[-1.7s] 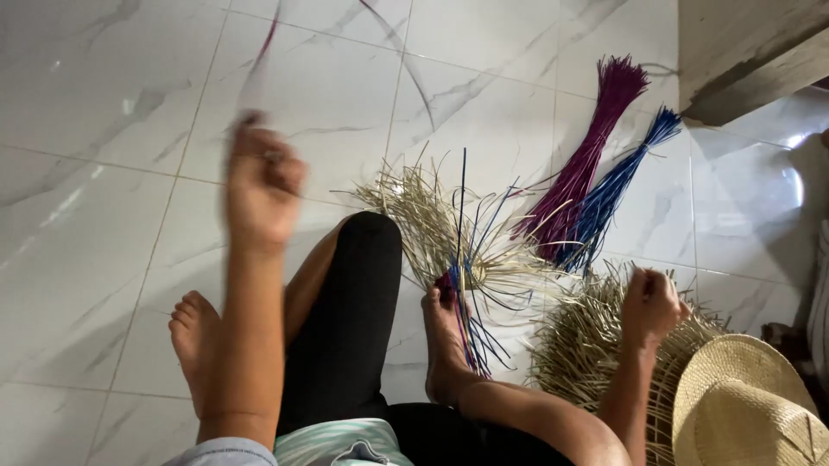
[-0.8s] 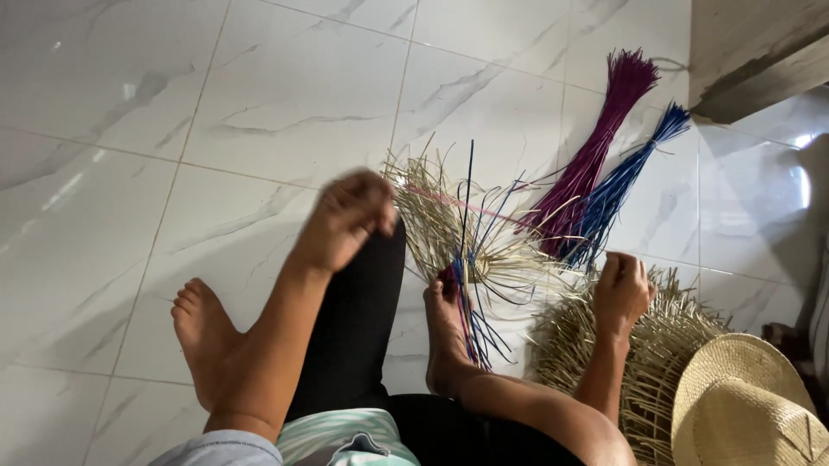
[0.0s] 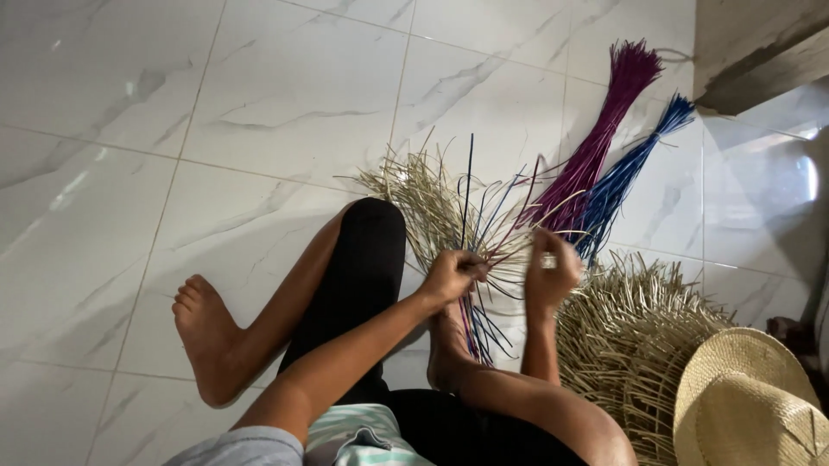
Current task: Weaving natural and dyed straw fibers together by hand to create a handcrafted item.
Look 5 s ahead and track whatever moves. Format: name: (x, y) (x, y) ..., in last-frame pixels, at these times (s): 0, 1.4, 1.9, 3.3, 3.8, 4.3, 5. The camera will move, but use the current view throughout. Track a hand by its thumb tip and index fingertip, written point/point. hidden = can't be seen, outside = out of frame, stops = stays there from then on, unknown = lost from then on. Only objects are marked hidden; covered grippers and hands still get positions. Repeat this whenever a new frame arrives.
left hand: (488, 270)/(485, 265) (465, 252)/(453, 253) (464, 248)/(449, 254) (467, 245)/(442, 253) (466, 252)/(453, 256) (462, 251)/(448, 254) (467, 256)/(448, 249)
right hand: (538, 233)/(539, 232) (474, 255)/(478, 255) (475, 254)/(481, 257) (468, 271)/(468, 268) (479, 239)/(474, 241) (466, 274)/(465, 269) (460, 270)/(457, 265)

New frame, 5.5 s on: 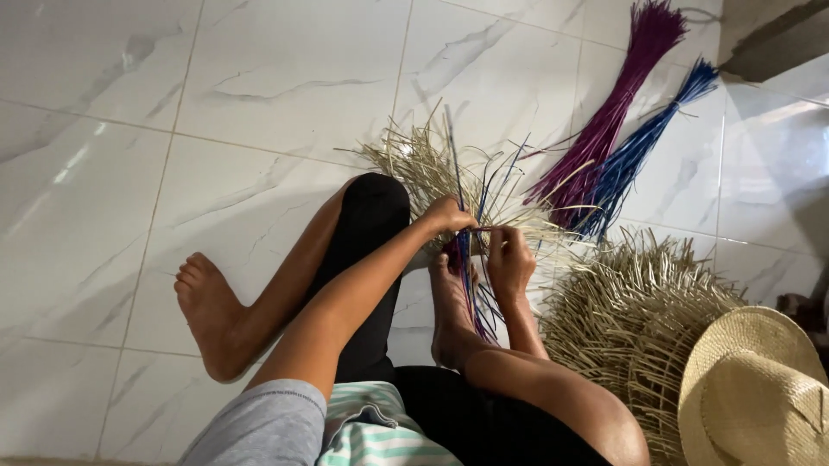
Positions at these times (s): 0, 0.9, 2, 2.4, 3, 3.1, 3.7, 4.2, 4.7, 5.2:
left hand: (473, 226)/(463, 230) (474, 231)/(456, 232) (470, 213)/(464, 218) (449, 225)/(450, 230) (454, 233)/(449, 230) (455, 232)/(451, 229) (457, 229)/(456, 225) stops
right hand: (495, 229)/(497, 231) (496, 232)/(498, 226) (482, 229)/(481, 251) (476, 220)/(477, 216) (466, 232)/(470, 230) (466, 231)/(471, 229) (475, 226)/(478, 218) (460, 225)/(469, 223) (469, 234)/(466, 236) (469, 235)/(469, 233)

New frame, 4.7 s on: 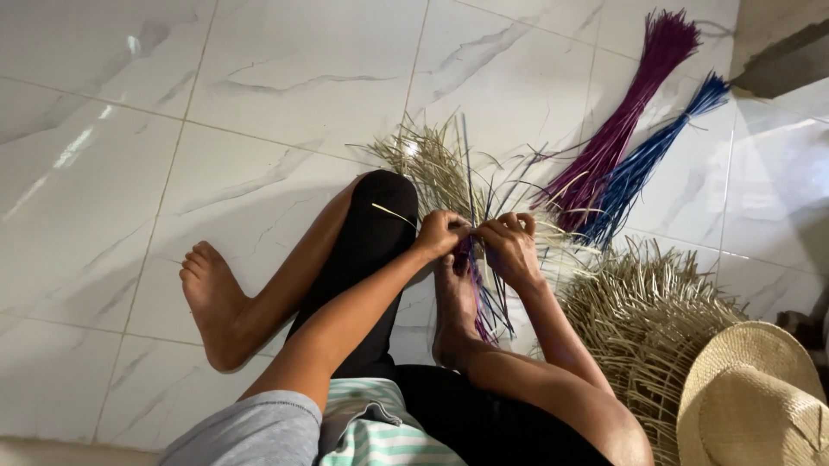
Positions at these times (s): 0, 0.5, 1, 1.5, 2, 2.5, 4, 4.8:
left hand: (468, 230)/(470, 227) (472, 231)/(472, 228) (473, 233)/(476, 229) (478, 231)/(475, 230) (481, 232)/(479, 228) (478, 235)/(472, 234) (481, 242)/(470, 244) (479, 216)/(453, 232)
right hand: (481, 237)/(478, 239) (480, 238)/(480, 236) (482, 223)/(486, 220) (485, 234)/(483, 236) (482, 224)/(488, 222) (482, 235)/(489, 241) (449, 269)/(471, 266) (518, 313)/(531, 281)

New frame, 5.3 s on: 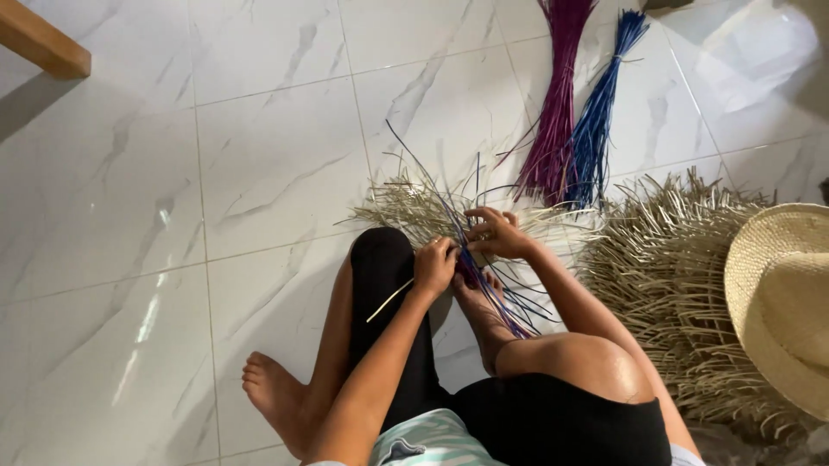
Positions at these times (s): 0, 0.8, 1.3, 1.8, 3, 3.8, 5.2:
partly woven straw piece: (471, 245) (481, 252) (484, 250) (485, 245) (469, 266) (458, 262) (476, 262)
left hand: (457, 253)/(454, 252) (466, 259)/(458, 254) (466, 248)/(465, 251) (464, 257)/(447, 241) (470, 286)/(470, 289) (451, 269)/(450, 261) (436, 254)/(442, 247)
right hand: (466, 250)/(468, 242) (476, 229)/(488, 213) (483, 302)/(491, 288) (581, 192)/(585, 189) (462, 286)/(457, 276) (457, 268)/(460, 266) (449, 252)/(438, 253)

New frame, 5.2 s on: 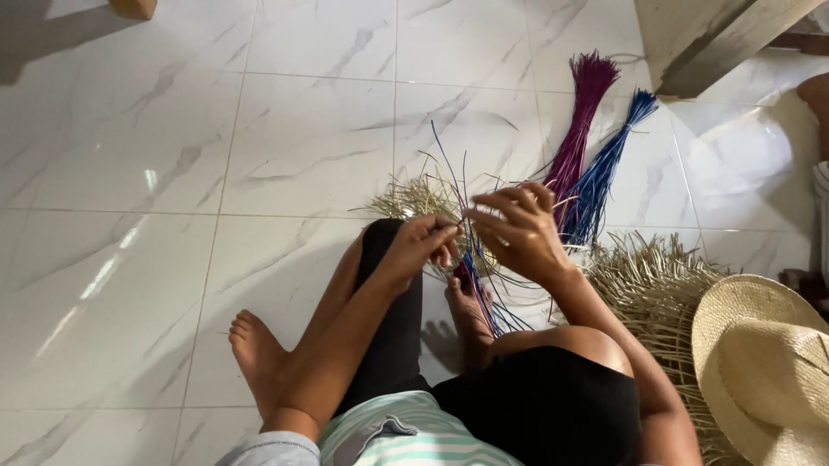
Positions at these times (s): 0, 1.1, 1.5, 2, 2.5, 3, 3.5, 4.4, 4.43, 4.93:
single purple straw strand: (466, 215) (497, 78) (492, 155) (497, 237) (447, 235) hidden hidden hidden hidden hidden
left hand: (455, 228)/(458, 227) (429, 199)/(428, 193) (481, 228)/(486, 233) (423, 242)/(423, 238) (400, 228)/(406, 218) (457, 242)/(449, 250) (461, 245)/(448, 252) (463, 251)/(451, 255) stops
right hand: (473, 220)/(466, 217) (569, 190)/(553, 202) (484, 228)/(488, 226) (573, 215)/(572, 211) (483, 252)/(485, 248) (466, 247)/(471, 245) (464, 244)/(466, 242) (466, 258)/(467, 262) (466, 260)/(467, 263) (487, 228)/(479, 225)

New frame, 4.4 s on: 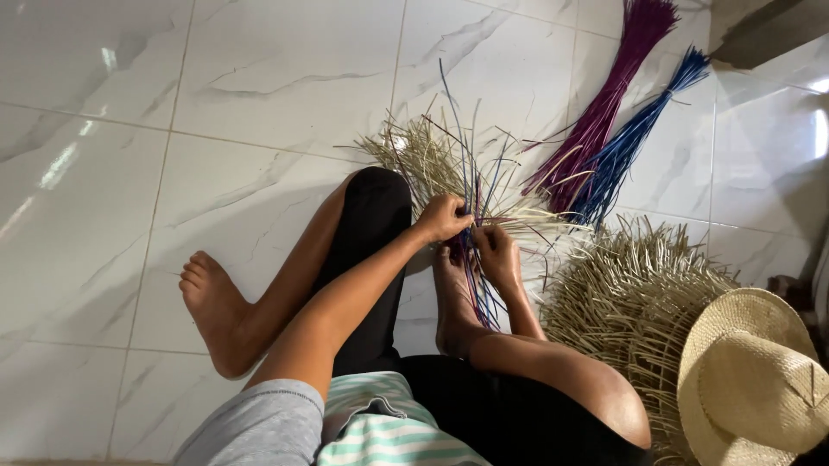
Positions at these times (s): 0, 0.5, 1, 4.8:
partly woven straw piece: (475, 227) (485, 227) (491, 226) (490, 237)
right hand: (474, 234)/(474, 236) (509, 207)/(499, 201) (525, 311)/(521, 314) unknown

